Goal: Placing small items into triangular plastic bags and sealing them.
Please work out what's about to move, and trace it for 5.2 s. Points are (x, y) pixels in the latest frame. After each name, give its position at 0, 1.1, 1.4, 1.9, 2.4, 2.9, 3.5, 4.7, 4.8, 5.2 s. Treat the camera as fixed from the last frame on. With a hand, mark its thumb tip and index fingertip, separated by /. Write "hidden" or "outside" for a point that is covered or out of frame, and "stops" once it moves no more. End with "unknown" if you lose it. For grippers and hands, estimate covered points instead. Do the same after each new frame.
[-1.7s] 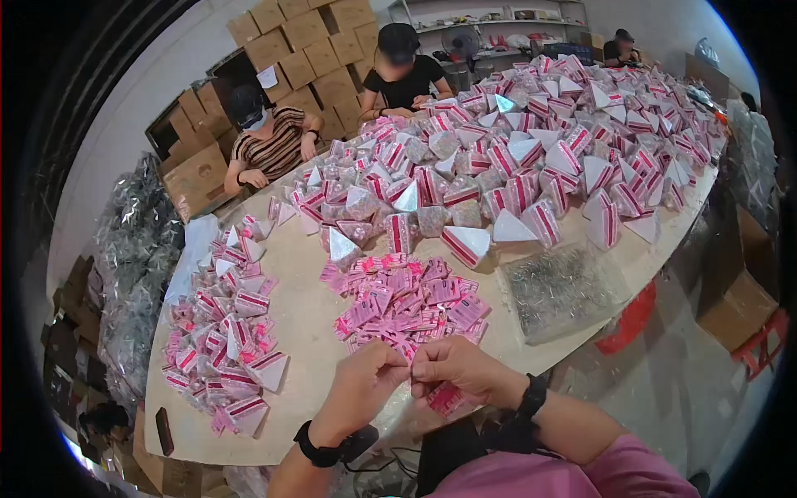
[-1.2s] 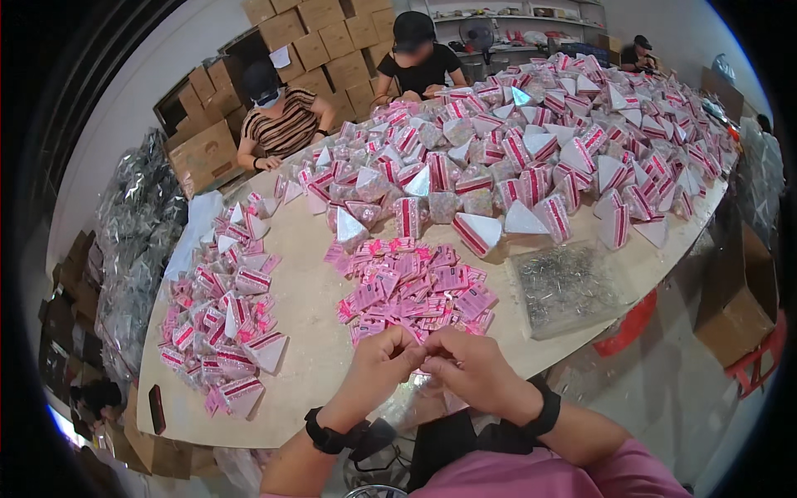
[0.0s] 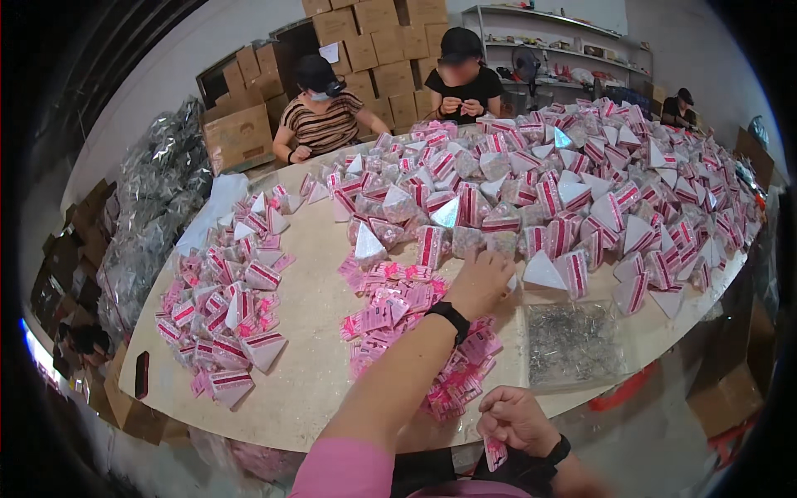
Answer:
triangular cake-slice ornament: (508, 281) (377, 367) (369, 369) (368, 369) (366, 369) (369, 369) (268, 327) (316, 321) stops
pink paper tag: (494, 451) (417, 395) hidden hidden hidden hidden (324, 338) (299, 300) stops
left hand: (499, 289)/(511, 261) (374, 395)/(392, 358) (376, 399)/(373, 356) unknown
right hand: (493, 405)/(483, 405) (421, 407)/(416, 392) (407, 407)/(399, 392) (403, 406)/(397, 392) (405, 406)/(400, 394) (408, 396)/(409, 390) (485, 364)/(482, 362) (587, 335)/(589, 329) (593, 339)/(592, 336) (611, 319)/(609, 311)

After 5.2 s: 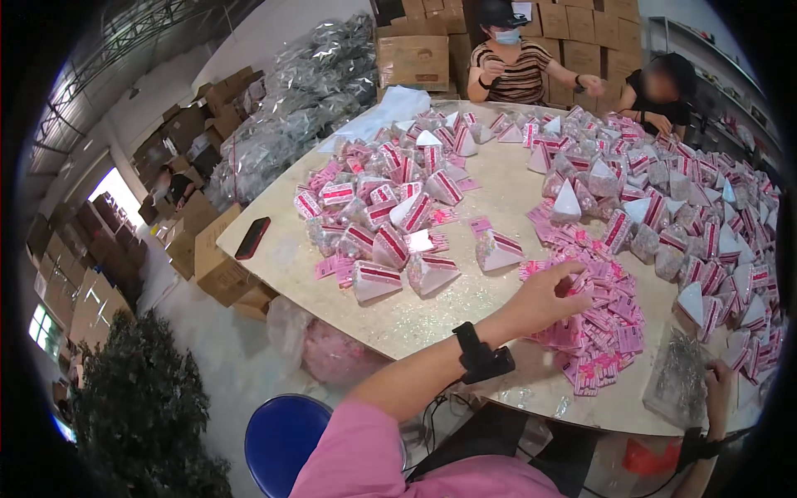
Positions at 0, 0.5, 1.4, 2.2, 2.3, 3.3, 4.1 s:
pink paper tag: hidden (566, 296) (585, 305) (584, 336) (585, 337) (591, 397) hidden
left hand: (586, 303)/(580, 272) (579, 289)/(586, 264) (574, 296)/(586, 274) (576, 332)/(585, 295) (577, 330)/(585, 296) (598, 354)/(609, 316) (590, 357)/(573, 364)
right hand: (710, 379)/(712, 372) (719, 371)/(717, 380) (615, 339)/(615, 339) (626, 319)/(625, 317) (623, 320)/(622, 318) (610, 341)/(607, 352) (583, 371)/(588, 361)

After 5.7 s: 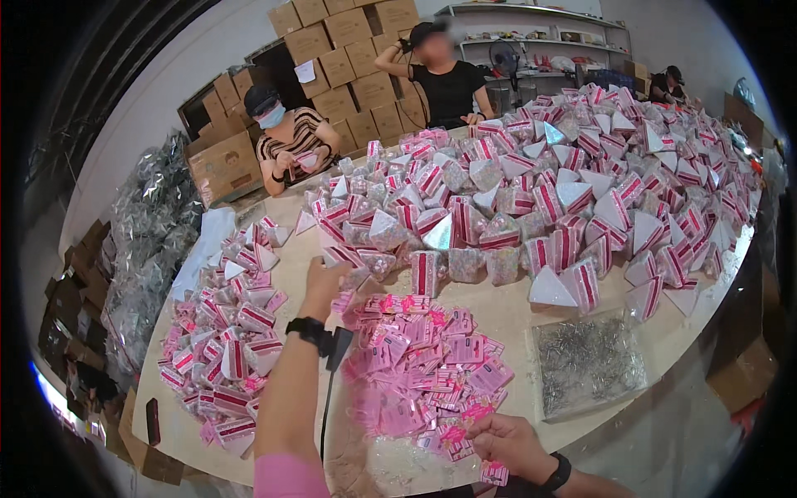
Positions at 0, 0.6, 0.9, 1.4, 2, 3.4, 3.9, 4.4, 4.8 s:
triangular cake-slice ornament: (341, 261) (360, 390) (375, 429) (377, 443) (382, 443) (397, 434) (398, 432) (403, 431) (406, 431)
pink paper tag: (494, 472) (494, 474) hidden hidden hidden (447, 463) (451, 464) stops
left hand: (344, 267)/(332, 263) (310, 372)/(365, 356) (343, 427)/(380, 387) (376, 462)/(356, 401) (392, 463)/(357, 403) (419, 459)/(375, 399) (417, 455)/(377, 396) (420, 452)/(380, 396) (428, 452)/(383, 398)
right hand: (475, 441)/(469, 436) (469, 439)/(458, 433) (435, 456)/(422, 443) (418, 471)/(410, 457) (428, 466)/(418, 456) (448, 449)/(444, 443) (448, 447)/(443, 446) (452, 447)/(453, 446) (454, 444)/(451, 439)

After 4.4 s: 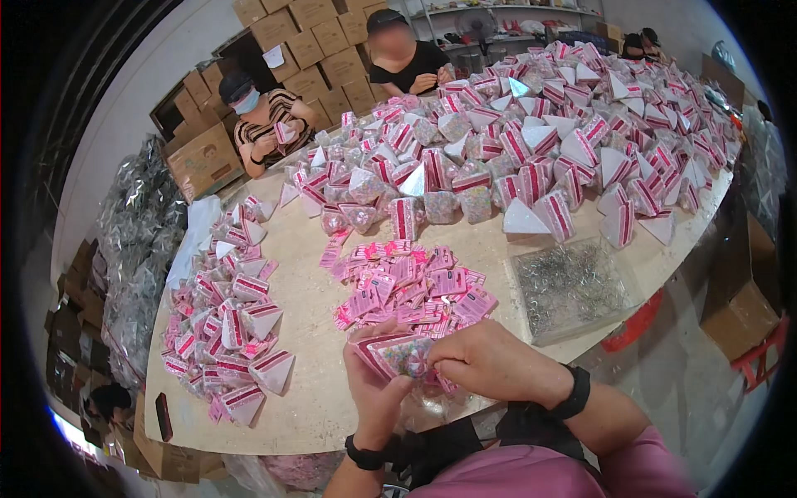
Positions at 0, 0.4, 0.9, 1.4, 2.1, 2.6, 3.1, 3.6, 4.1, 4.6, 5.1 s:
triangular cake-slice ornament: (395, 356) (397, 356) (397, 356) (404, 352) (407, 351) (407, 352) (388, 355) (235, 327) stops
pink paper tag: hidden hidden hidden hidden hidden hidden hidden (362, 347) (362, 341) (365, 344) (343, 324)
left hand: (413, 375)/(370, 326) (421, 375)/(373, 327) (415, 371)/(384, 327) (411, 367)/(396, 328) (418, 367)/(396, 328) (420, 368)/(391, 328) (396, 364)/(372, 334) (283, 345)/(268, 324) (373, 355)/(356, 330) (358, 349)/(352, 345) (332, 307)/(331, 316)
right hand: (443, 364)/(444, 367) (445, 363)/(441, 360) (446, 368)/(444, 367) (450, 366)/(450, 370) (453, 364)/(449, 367) (450, 365)/(449, 362) (424, 371)/(421, 360) (582, 289)/(582, 285) (575, 295)/(576, 289) (567, 282)/(568, 279) (572, 261)/(571, 264)

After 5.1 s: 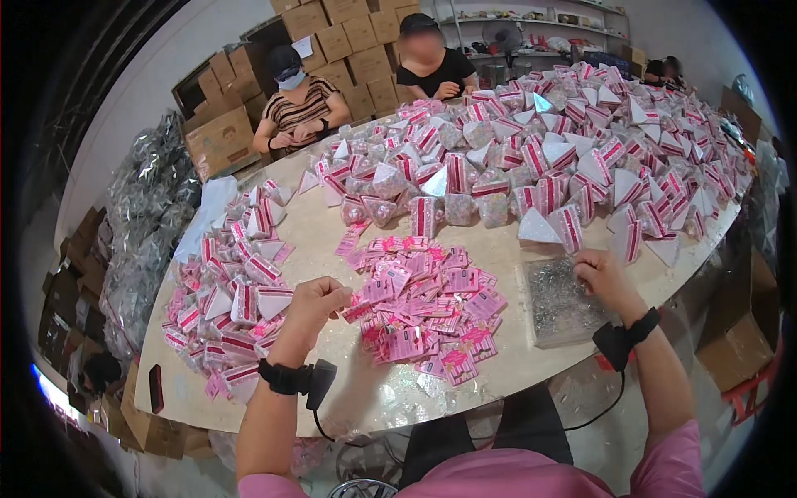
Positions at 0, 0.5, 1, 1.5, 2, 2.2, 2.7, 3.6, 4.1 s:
pink paper tag: (356, 310) (367, 299) (434, 320) (455, 329) (454, 330) (455, 331) (472, 342) (475, 379) hidden
left hand: (347, 292)/(345, 301) (345, 283)/(341, 288) (421, 293)/(421, 296) (449, 300)/(454, 307) (447, 309)/(454, 317) (444, 308)/(454, 310) (449, 304)/(443, 311) (433, 353)/(427, 345) (439, 337)/(432, 343)
right hand: (579, 271)/(578, 274) (570, 272)/(573, 266) (483, 310)/(483, 302) (475, 305)/(477, 299) (471, 303)/(473, 299) (469, 302)/(467, 299) (475, 294)/(466, 296) (445, 348)/(446, 360) (437, 355)/(438, 344)

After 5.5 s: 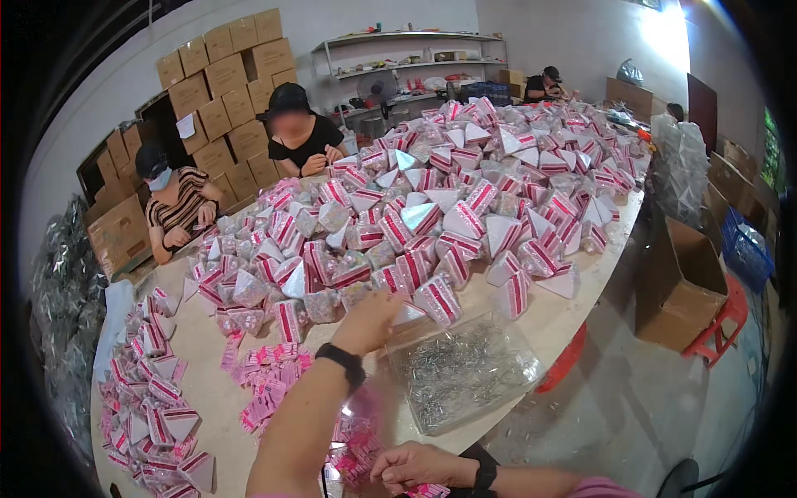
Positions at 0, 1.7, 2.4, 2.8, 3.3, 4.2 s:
triangular cake-slice ornament: (406, 312) (255, 461) (243, 466) (237, 467) (238, 465) (250, 453)
pink paper tag: (430, 491) (294, 491) (287, 493) (292, 489) (293, 486) (299, 482)
left hand: (387, 326)/(399, 300) (242, 468)/(250, 434) (245, 483)/(235, 435) (256, 484)/(226, 441) (265, 476)/(226, 440) (271, 459)/(241, 433)
right hand: (380, 476)/(373, 479) (293, 483)/(282, 471) (288, 481)/(278, 472) (295, 479)/(285, 471) (295, 474)/(289, 469) (300, 464)/(289, 456)

